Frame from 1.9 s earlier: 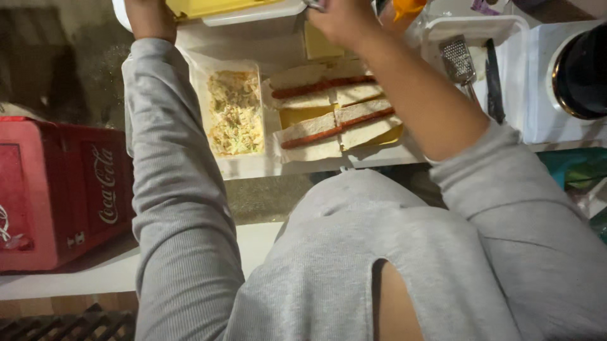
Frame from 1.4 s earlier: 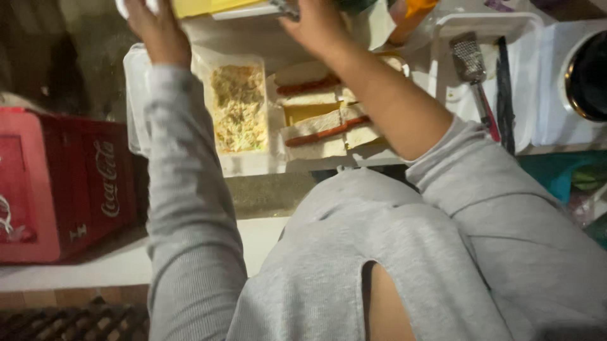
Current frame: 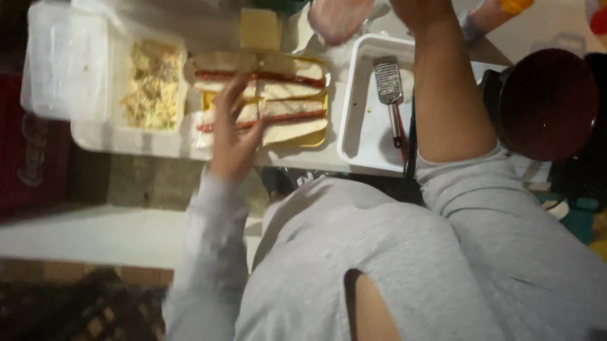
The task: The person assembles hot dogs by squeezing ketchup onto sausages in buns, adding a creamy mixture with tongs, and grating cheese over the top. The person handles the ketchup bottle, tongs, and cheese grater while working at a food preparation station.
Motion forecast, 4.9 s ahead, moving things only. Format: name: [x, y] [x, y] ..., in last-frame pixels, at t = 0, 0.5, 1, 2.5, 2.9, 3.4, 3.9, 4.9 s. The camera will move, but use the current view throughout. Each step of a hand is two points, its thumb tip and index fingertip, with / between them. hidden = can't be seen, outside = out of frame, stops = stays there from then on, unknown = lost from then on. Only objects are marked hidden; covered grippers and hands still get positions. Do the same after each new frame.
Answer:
ketchup squeeze bottle with orange cap: hidden [277, 76] [187, 79] [288, 127] [248, 95] [209, 63] [194, 58] [279, 93]
hot dog in a split bun: [263, 121] [263, 121] [263, 121] [263, 121] [263, 121] [263, 121] [263, 121] [251, 109]
left hand: [270, 121]/[239, 79] [291, 97]/[276, 54] [204, 107]/[187, 43] [286, 165]/[298, 128] [207, 143]/[192, 134] [135, 92]/[129, 74] [145, 84]/[152, 86] [183, 123]/[182, 76]

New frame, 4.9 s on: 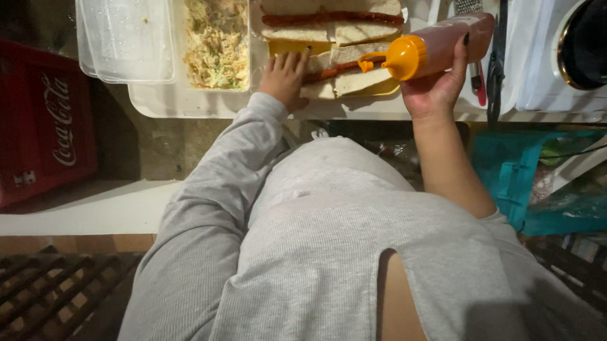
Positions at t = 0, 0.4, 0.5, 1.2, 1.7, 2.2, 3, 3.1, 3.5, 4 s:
ketchup squeeze bottle with orange cap: [438, 47] [442, 47] [443, 48] [431, 50] [384, 36] [345, 21] [323, 30] [323, 26] [327, 24] [339, 25]
left hand: [306, 103]/[306, 48] [298, 108]/[302, 64] [297, 104]/[304, 63] [294, 97]/[301, 54] [288, 81]/[287, 41] [269, 55]/[268, 42] [276, 48]/[275, 23] [278, 53]/[275, 24] [279, 53]/[273, 21] [285, 48]/[282, 19]
right hand: [464, 44]/[439, 28] [467, 44]/[440, 29] [468, 45]/[440, 31] [455, 44]/[428, 32] [398, 34]/[380, 23] [353, 21]/[342, 3] [305, 55]/[320, 10] [307, 55]/[321, 10] [310, 49]/[322, 7] [326, 47]/[335, 9]

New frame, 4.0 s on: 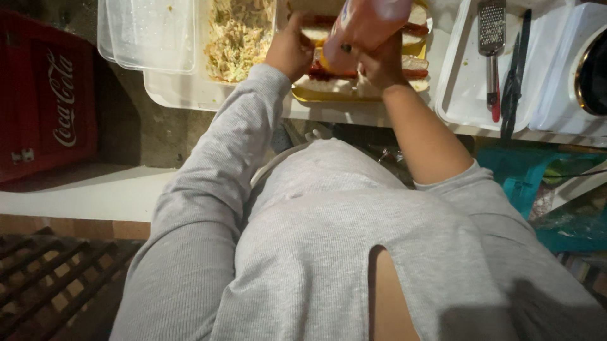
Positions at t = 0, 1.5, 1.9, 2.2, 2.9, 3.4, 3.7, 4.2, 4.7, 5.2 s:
ketchup squeeze bottle with orange cap: [365, 28] [392, 21] [410, 31] [410, 29] [440, 29] [468, 30] [483, 26] outside outside outside
left hand: [308, 47]/[309, 18] [338, 45]/[341, 11] [357, 55]/[364, 22] [355, 52]/[359, 21] [380, 53]/[390, 21] [406, 57]/[419, 30] [415, 54]/[426, 24] [301, 11]/outside outside outside
right hand: [350, 49]/[363, 12] [382, 33]/[387, 12] [395, 56]/[417, 13] [392, 51]/[417, 9] [424, 46]/[447, 7] [451, 52]/[477, 16] [468, 44]/[485, 14] outside outside outside

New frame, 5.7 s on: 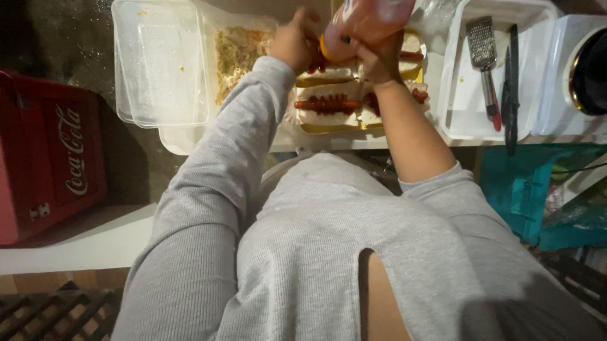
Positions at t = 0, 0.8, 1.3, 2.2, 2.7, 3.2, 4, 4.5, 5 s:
ketchup squeeze bottle with orange cap: [365, 23] [379, 20] [420, 20] [442, 12] [451, 13] [480, 11] outside outside hidden
left hand: [316, 43]/[315, 18] [333, 46]/[331, 18] [377, 54]/[369, 34] [394, 33]/[395, 14] [406, 40]/[408, 19] [425, 48]/[422, 7] [296, 125]/[280, 98] [166, 209]/[132, 204] [144, 169]/[117, 155]
right hand: [355, 36]/[372, 4] [369, 43]/[387, 5] [415, 47]/[436, 6] [444, 26]/outside [452, 29]/outside [521, 3]/outside outside outside outside

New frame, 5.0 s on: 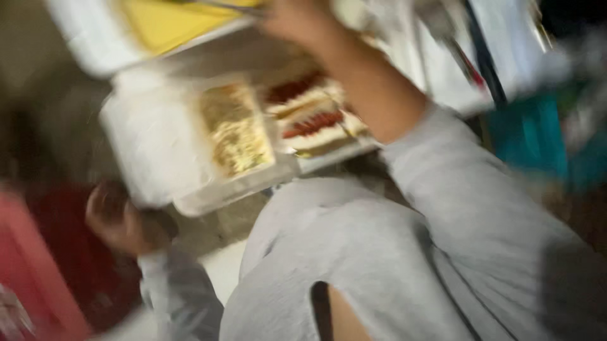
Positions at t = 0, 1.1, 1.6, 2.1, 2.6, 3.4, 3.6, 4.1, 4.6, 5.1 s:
metal tongs with black tips: [226, 7] [528, 129] [532, 83] [569, 86] [548, 45] [439, 103] [393, 108] [365, 117] [363, 136] [370, 133]
left hand: [132, 204]/[104, 194] [565, 170]/[569, 152] [590, 115]/[577, 98] outside [557, 142]/[565, 121] [331, 167]/[324, 154] [302, 159]/[296, 151] [284, 167]/[291, 163] stops
right hand: [261, 23]/[269, 13] outside outside outside outside [470, 135]/[475, 108] [433, 130]/[429, 105] [403, 130]/[394, 108] [398, 132]/[382, 118] [411, 136]/[397, 116]

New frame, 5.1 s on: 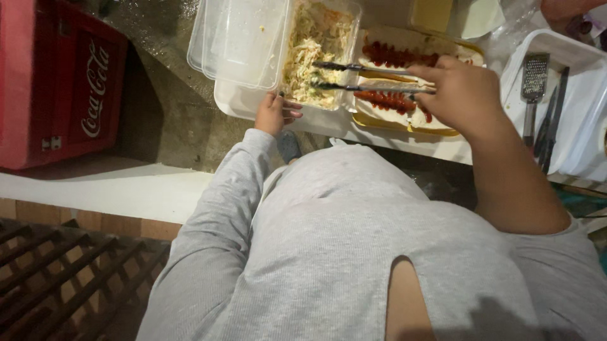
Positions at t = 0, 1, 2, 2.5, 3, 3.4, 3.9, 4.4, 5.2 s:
metal tongs with black tips: [379, 79] [372, 84] [445, 98] [443, 102] [456, 108] [453, 106] [453, 107] [471, 112] [485, 40]
left hand: [278, 95]/[286, 95] [279, 97]/[286, 89] [273, 101]/[269, 88] [275, 103]/[270, 90] [278, 107]/[272, 92] [276, 110]/[274, 98] [304, 110]/[310, 101] [364, 89]/[373, 70] [494, 81]/[515, 41]
right hand: [420, 96]/[415, 69] [404, 84]/[388, 65] [497, 122]/[501, 96] [486, 125]/[486, 100] [498, 126]/[499, 110] [500, 127]/[496, 107] [493, 130]/[490, 106] [513, 137]/[510, 116] outside

